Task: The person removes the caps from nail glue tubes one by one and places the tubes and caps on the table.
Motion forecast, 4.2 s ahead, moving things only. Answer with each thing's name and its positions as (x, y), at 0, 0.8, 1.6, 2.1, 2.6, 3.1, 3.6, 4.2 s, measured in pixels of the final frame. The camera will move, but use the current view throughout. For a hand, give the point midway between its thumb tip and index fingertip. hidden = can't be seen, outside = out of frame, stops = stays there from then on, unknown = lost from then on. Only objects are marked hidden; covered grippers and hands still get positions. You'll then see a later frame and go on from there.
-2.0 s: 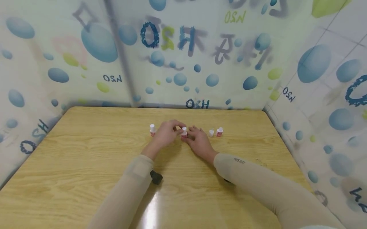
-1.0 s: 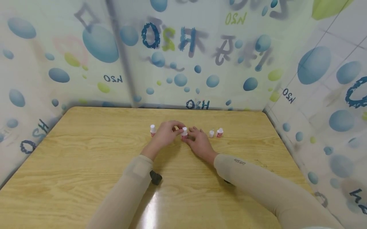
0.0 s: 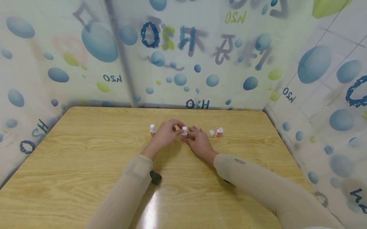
white nail glue cap: (185, 129) (185, 129) (185, 129) (185, 129) (184, 128) (180, 123) (178, 127) (177, 133)

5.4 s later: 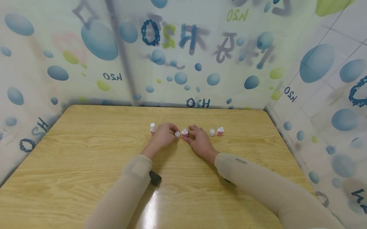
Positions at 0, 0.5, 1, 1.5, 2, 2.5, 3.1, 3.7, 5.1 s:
left hand: (175, 135) (175, 136) (175, 136) (175, 134) (171, 131) (158, 123) (144, 118) (147, 123) (145, 129)

